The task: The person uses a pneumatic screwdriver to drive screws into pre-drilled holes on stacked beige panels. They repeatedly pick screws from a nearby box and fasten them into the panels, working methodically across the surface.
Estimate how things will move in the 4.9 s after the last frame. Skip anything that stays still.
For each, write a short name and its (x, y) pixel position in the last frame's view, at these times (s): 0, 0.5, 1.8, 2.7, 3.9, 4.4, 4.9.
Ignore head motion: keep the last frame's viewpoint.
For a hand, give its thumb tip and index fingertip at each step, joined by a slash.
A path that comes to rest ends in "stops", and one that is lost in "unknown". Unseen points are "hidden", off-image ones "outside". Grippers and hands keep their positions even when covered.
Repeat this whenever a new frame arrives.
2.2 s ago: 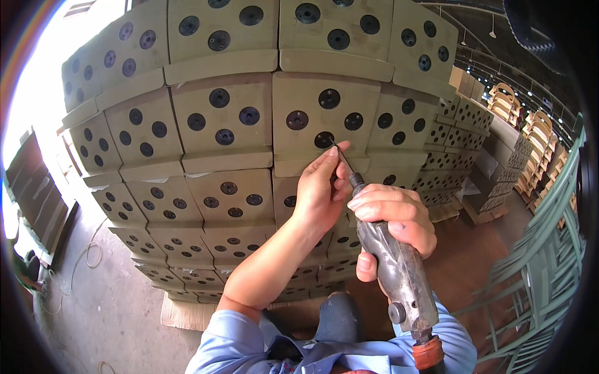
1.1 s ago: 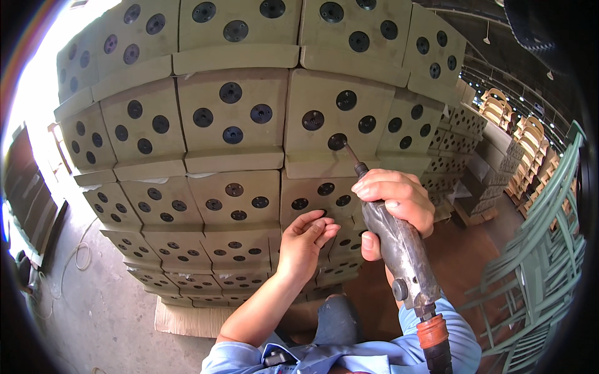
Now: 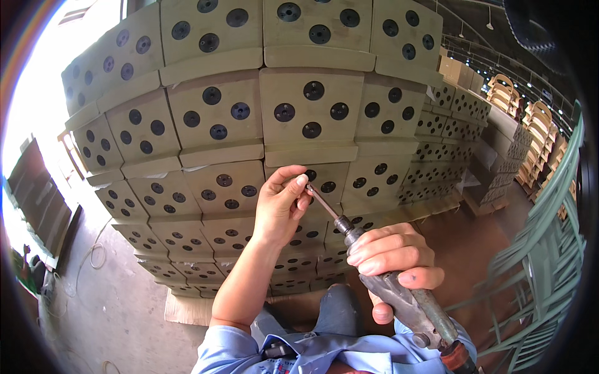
grey pneumatic screwdriver with orange collar: (398, 292) (405, 300) (355, 235) (344, 222) (406, 308) (413, 291) (405, 228)
left hand: (301, 177)/(303, 170) (313, 176)/(318, 174) (301, 248)/(309, 247) (301, 295)/(302, 291) (301, 199)/(304, 207) (325, 158)/(324, 174) (338, 121)/(354, 120)
right hand: (375, 312)/(405, 278) (376, 321)/(404, 294) (314, 229)/(342, 195) (303, 213)/(330, 179) (378, 326)/(404, 293) (386, 313)/(417, 281) (366, 230)/(413, 189)

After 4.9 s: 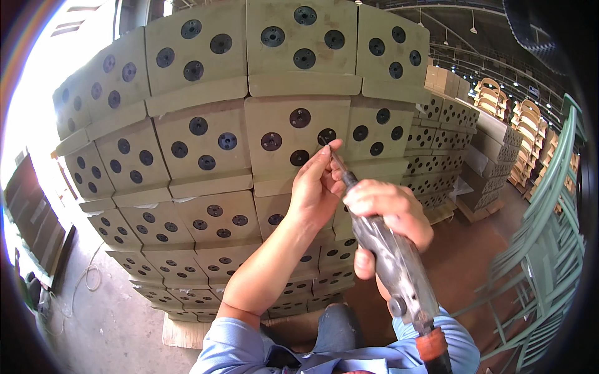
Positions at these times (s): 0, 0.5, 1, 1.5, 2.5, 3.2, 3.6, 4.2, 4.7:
grey pneumatic screwdriver with orange collar: (393, 260) (415, 222) (380, 232) (398, 254) (352, 372) (351, 372) (357, 368) stops
left hand: (322, 149)/(339, 146) (322, 177)/(337, 178) (320, 206)/(334, 208) (311, 229)/(322, 231) (328, 362)/(338, 351) (330, 368)/(346, 358) (339, 366)/(352, 353) (354, 350)/(357, 343) (351, 346)/(355, 341)
right hand: (354, 263)/(400, 222) (372, 227)/(413, 176) (335, 219)/(368, 180) (364, 261)/(414, 205) (399, 344)/(385, 340) (362, 362)/(375, 358) (364, 365)/(372, 358) (370, 363)/(374, 361) (376, 358)/(374, 358)

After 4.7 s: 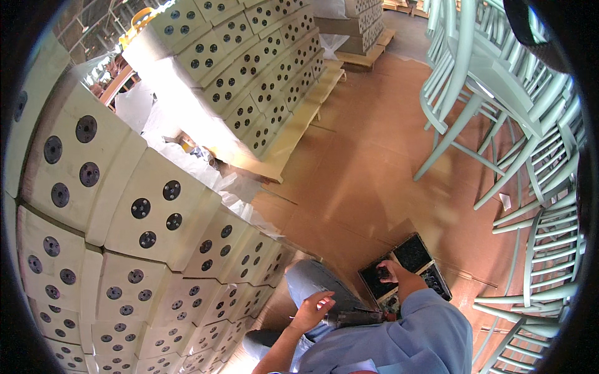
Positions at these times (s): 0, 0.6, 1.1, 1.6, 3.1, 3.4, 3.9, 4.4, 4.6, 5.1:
grey pneumatic screwdriver with orange collar: (358, 318) (358, 318) (358, 318) (358, 318) (358, 318) (358, 318) (363, 313) (367, 266) (365, 236) (367, 235)
handful of black screws: hidden (385, 271) hidden hidden (309, 285) (305, 289) (316, 297) (268, 303) (273, 314) (289, 309)
left hand: (332, 303)/(333, 293) (323, 289)/(326, 285) (295, 265)/(318, 259) (298, 267)/(316, 262) (296, 273)/(310, 272) (292, 279)/(305, 275) (306, 285)/(318, 283) (259, 292)/(267, 288) (263, 304)/(270, 300) (282, 299)/(287, 298)
right hand: (380, 266)/(378, 267) (380, 263)/(379, 268) (305, 274)/(308, 274) (306, 293)/(307, 290) (375, 245)/(378, 250) (357, 313)/(373, 324) (387, 302)/(381, 308) (397, 246)/(385, 256) (364, 225)/(363, 230) (356, 229)/(362, 223)

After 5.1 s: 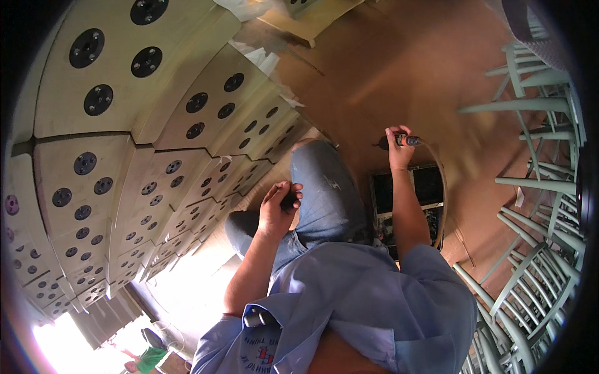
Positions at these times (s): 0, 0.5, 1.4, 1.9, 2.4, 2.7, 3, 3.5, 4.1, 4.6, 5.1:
grey pneumatic screwdriver with orange collar: (395, 141) (394, 141) (396, 134) (503, 174) outside outside outside outside hidden hidden hidden
handful of black screws: (288, 199) (293, 192) (298, 197) (276, 192) (173, 212) (122, 252) (122, 249) (111, 251) (18, 202) (52, 218) (181, 187)
left hand: (282, 184)/(288, 186) (289, 178)/(291, 176) (291, 180)/(296, 181) (263, 173)/(273, 176) (143, 197)/(154, 198) (84, 236)/(95, 232) (86, 231)/(99, 232) (70, 223)/(89, 229) unknown
right hand: (388, 129)/(396, 127) (382, 136)/(391, 126) (380, 132)/(388, 123) (491, 190)/(525, 144) unknown

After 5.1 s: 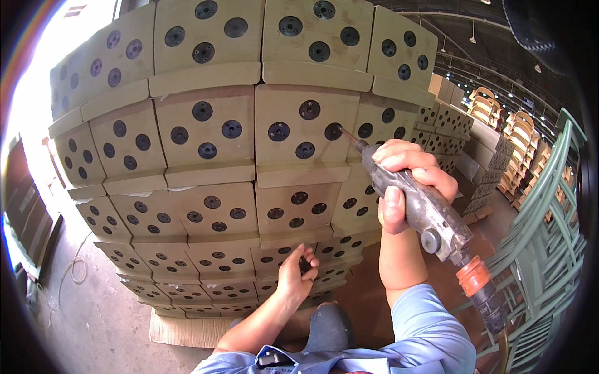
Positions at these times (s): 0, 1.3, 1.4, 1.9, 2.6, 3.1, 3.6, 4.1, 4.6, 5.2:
grey pneumatic screwdriver with orange collar: (421, 208) (410, 310) (409, 310) (406, 311) (389, 328) (380, 331) (385, 331) (386, 329) (383, 331) (408, 323)
handful of black screws: (305, 266) (291, 268) (291, 268) (293, 265) (289, 260) (291, 244) (291, 238) (298, 255) (291, 258) (276, 258)
left hand: (299, 247)/(307, 252) (287, 247)/(291, 247) (287, 247)/(291, 246) (289, 243)/(293, 243) (286, 243)/(292, 246) (286, 225)/(299, 223) (283, 221)/(298, 217) (294, 235)/(309, 236) (289, 232)/(296, 232) (283, 239)/(287, 242)
right hand: (385, 190)/(422, 174) (389, 325)/(420, 296) (387, 325)/(417, 296) (384, 326)/(414, 300) (367, 341)/(390, 328) (354, 337)/(382, 329) (360, 339)/(392, 331) (360, 338)/(392, 329) (359, 341)/(389, 330) (389, 342)/(420, 321)

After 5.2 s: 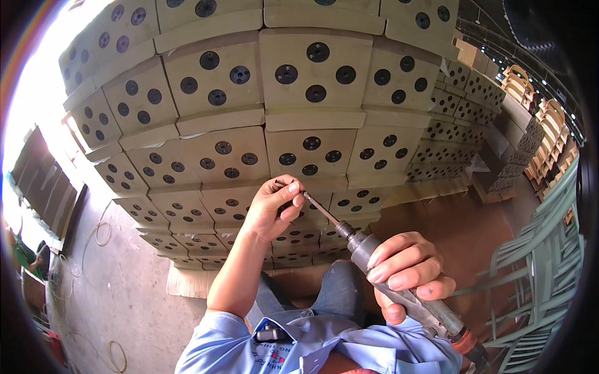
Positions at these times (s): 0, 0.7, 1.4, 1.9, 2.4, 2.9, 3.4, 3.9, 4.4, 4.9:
grey pneumatic screwdriver with orange collar: (408, 292) (391, 294) (385, 288) (357, 245) (321, 219) (322, 181) (312, 169) (360, 302) (386, 292) (386, 281)
handful of black screws: (285, 205) (298, 191) (307, 183) (295, 129) (287, 129) (292, 198) (282, 200) (265, 175) (287, 172) (292, 167)
left hand: (292, 184)/(297, 188) (305, 165)/(316, 171) (309, 158)/(327, 157) (292, 100)/(314, 98) (280, 103)/(300, 102) (287, 178)/(299, 180) (276, 179)/(286, 179) (252, 145)/(262, 152) (277, 142)/(286, 149) (285, 140)/(292, 146)
right hand: (385, 310)/(421, 293) (361, 301)/(392, 295) (350, 289)/(382, 285) (306, 234)/(357, 223) (277, 198)/(315, 177) (276, 165)/(313, 141) (272, 153)/(299, 127) (342, 317)/(391, 302) (360, 309)/(406, 292) (359, 295)/(397, 282)

